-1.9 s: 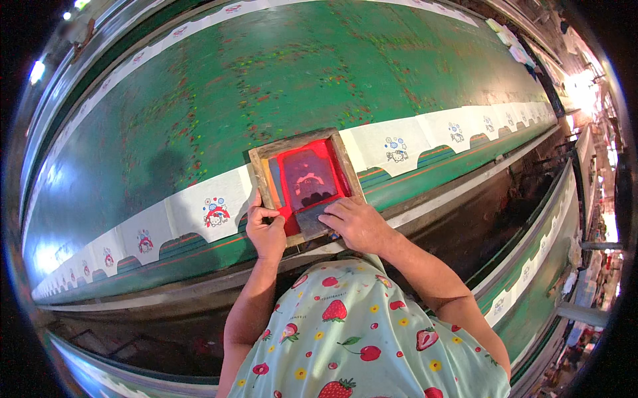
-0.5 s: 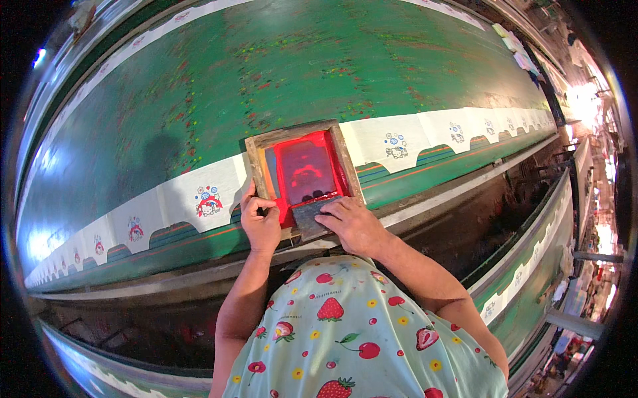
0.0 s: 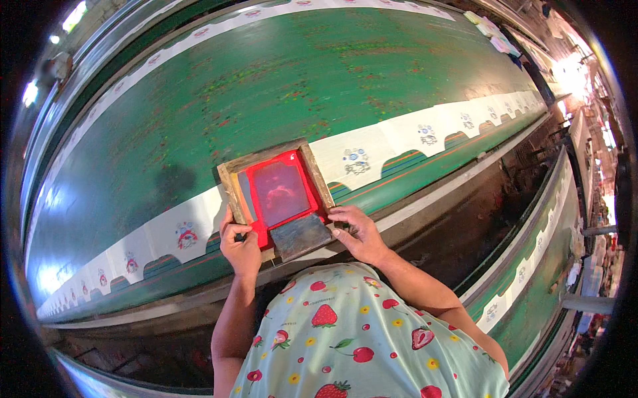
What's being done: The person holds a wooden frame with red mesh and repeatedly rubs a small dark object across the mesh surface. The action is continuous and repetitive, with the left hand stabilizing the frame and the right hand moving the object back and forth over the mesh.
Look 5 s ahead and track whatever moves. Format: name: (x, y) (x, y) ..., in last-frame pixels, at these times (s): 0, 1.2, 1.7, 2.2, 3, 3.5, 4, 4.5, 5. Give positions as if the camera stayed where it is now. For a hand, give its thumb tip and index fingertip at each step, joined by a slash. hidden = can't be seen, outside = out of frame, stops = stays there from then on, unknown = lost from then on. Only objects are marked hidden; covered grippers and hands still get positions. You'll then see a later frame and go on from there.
wooden printing frame with red mesh: (278, 198) (348, 173) (351, 169) (354, 169) (351, 173) (345, 172) (353, 169) (376, 157) (421, 142)
small dark squeegee: (301, 237) (373, 202) (383, 146) (377, 138) (354, 164) (372, 201) (376, 202) (397, 193) (440, 171)
left hand: (250, 230)/(247, 231) (322, 204)/(321, 202) (331, 199)/(332, 198) (337, 197)/(337, 194) (327, 202)/(328, 201) (320, 205)/(321, 203) (324, 204)/(324, 200) (350, 190)/(352, 186) (399, 172)/(401, 168)
right hand: (332, 234)/(330, 218) (388, 215)/(377, 203) (388, 162)/(388, 148) (379, 148)/(383, 141) (367, 172)/(354, 165) (383, 214)/(370, 202) (410, 187)/(404, 177) (422, 189)/(418, 174) (461, 170)/(458, 156)

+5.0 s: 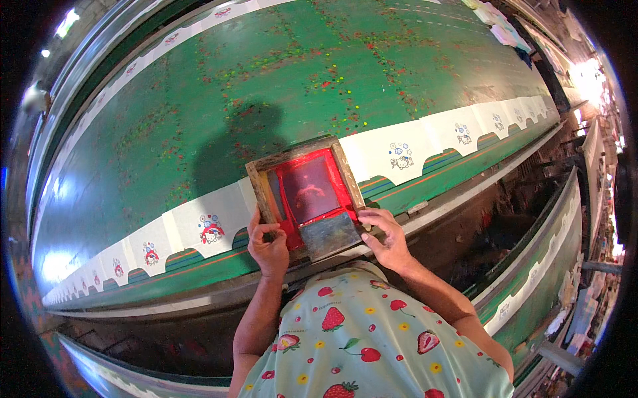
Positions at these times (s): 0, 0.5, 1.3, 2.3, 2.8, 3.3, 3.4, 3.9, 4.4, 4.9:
wooden printing frame with red mesh: (308, 196) (310, 196) (311, 193) (301, 196) (314, 193) (314, 191) (312, 189) (333, 178) (391, 162) (394, 162)
small dark squeegee: (330, 236) (332, 234) (322, 224) (325, 233) (306, 169) (325, 232) (324, 232) (353, 221) (404, 198) (405, 198)
left hand: (279, 231)/(277, 228) (280, 228)/(279, 228) (286, 222)/(283, 223) (273, 232)/(272, 232) (284, 224)/(282, 223) (284, 222)/(280, 207) (283, 221)/(277, 203) (302, 215)/(303, 207) (355, 192)/(358, 186) (355, 192)/(357, 190)
right hand: (363, 237)/(360, 218) (367, 233)/(363, 220) (349, 235)/(333, 226) (345, 231)/(330, 225) (329, 170)/(309, 163) (344, 243)/(326, 233) (344, 247)/(326, 234) (385, 216)/(383, 199) (435, 199)/(435, 182) (438, 198)/(439, 183)

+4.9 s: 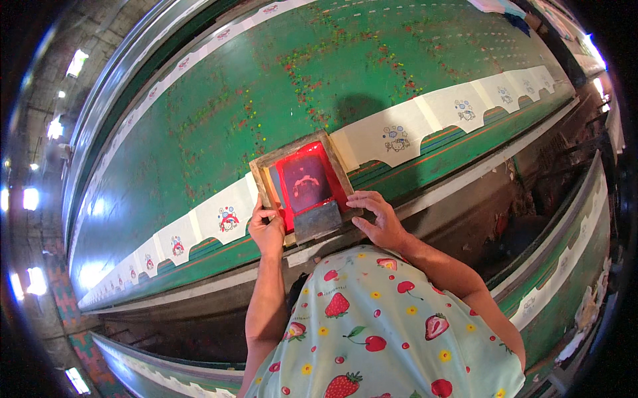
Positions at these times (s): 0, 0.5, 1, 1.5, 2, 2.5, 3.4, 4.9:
wooden printing frame with red mesh: (303, 186) (304, 185) (307, 185) (314, 187) (313, 184) (308, 183) (391, 147) (389, 152)
small dark squeegee: (318, 222) (318, 220) (311, 217) (294, 161) (315, 219) (325, 221) (416, 176) (388, 119)
left hand: (278, 216)/(275, 215) (277, 217)/(275, 219) (284, 217)/(280, 217) (290, 216)/(288, 215) (290, 214)/(289, 212) (286, 213)/(283, 209) (361, 184)/(360, 182) (361, 177)/(362, 173)
right hand: (354, 221)/(350, 205) (336, 234)/(328, 222) (333, 216)/(324, 211) (319, 160)/(302, 156) (341, 227)/(321, 215) (357, 209)/(356, 191) (442, 179)/(440, 163) (401, 129)/(383, 121)

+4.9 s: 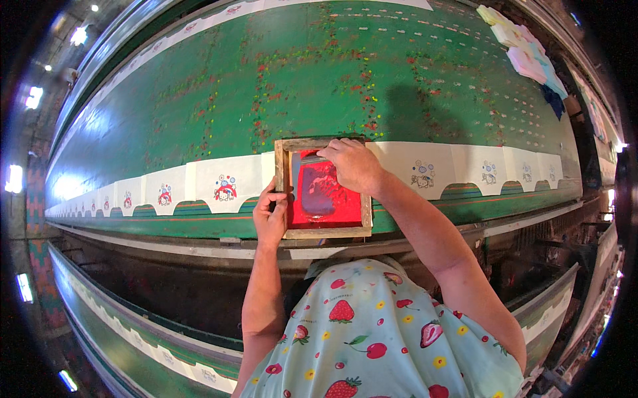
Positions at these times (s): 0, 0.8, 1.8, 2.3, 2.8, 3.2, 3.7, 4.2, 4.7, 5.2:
wooden printing frame with red mesh: (323, 187) (325, 186) (409, 179) (404, 178) (408, 178) (419, 181) (421, 180) (421, 180) (422, 176) (475, 176)
small dark squeegee: (319, 159) (322, 226) (424, 219) (430, 216) (426, 215) (423, 156) (426, 199) (428, 219) (429, 218) (483, 212)
left hand: (284, 201)/(285, 198) (293, 205)/(291, 190) (372, 198)/(375, 192) (371, 199)/(373, 195) (376, 201)/(377, 199) (386, 199)/(387, 197) (389, 201)/(392, 199) (389, 199)/(394, 195) (387, 197)/(390, 192) (445, 194)/(450, 189)
right hand: (340, 170)/(324, 156) (337, 243)/(327, 228) (442, 228)/(445, 211) (444, 232)/(447, 217) (432, 225)/(427, 215) (439, 161)/(425, 152) (436, 210)/(425, 197) (429, 240)/(427, 220) (454, 221)/(457, 209) (497, 220)/(501, 206)

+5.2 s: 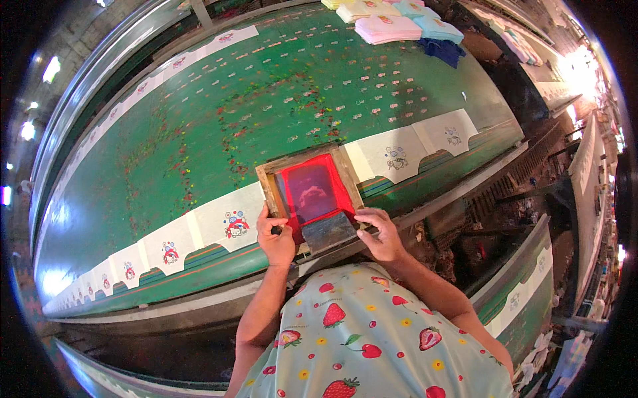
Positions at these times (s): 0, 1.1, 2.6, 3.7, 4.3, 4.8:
wooden printing frame with red mesh: (310, 197) (318, 195) (323, 193) (390, 165) (387, 166) (393, 165)
small dark squeegee: (329, 233) (333, 226) (333, 227) (408, 197) (410, 193) (410, 192)
left hand: (287, 227)/(284, 222) (294, 227)/(291, 227) (300, 223)/(298, 221) (361, 197)/(362, 194) (368, 196)/(368, 193) (374, 195)/(374, 192)
right hand: (358, 233)/(357, 217) (344, 241)/(332, 233) (345, 243)/(334, 231) (434, 196)/(432, 183) (420, 202)/(409, 192) (424, 196)/(413, 190)

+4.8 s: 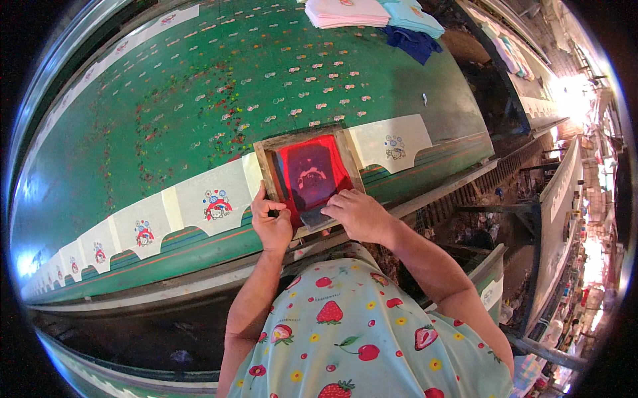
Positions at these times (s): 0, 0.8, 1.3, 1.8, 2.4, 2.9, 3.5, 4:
wooden printing frame with red mesh: (310, 177) (306, 179) (305, 176) (363, 158) (389, 152) (387, 153) stops
small dark squeegee: (320, 215) (311, 190) (318, 216) (377, 195) (404, 187) (405, 183) (401, 175) (386, 134)
left hand: (285, 210)/(282, 208) (271, 208)/(263, 192) (272, 213)/(268, 198) (332, 189)/(334, 182) (362, 179)/(365, 173) (364, 179)/(366, 176) stops
right hand: (341, 220)/(328, 211) (322, 198)/(312, 187) (336, 235)/(327, 220) (401, 196)/(404, 179) (425, 185)/(426, 172) (416, 197)/(407, 185) (415, 177)/(406, 172) (399, 144)/(387, 133)

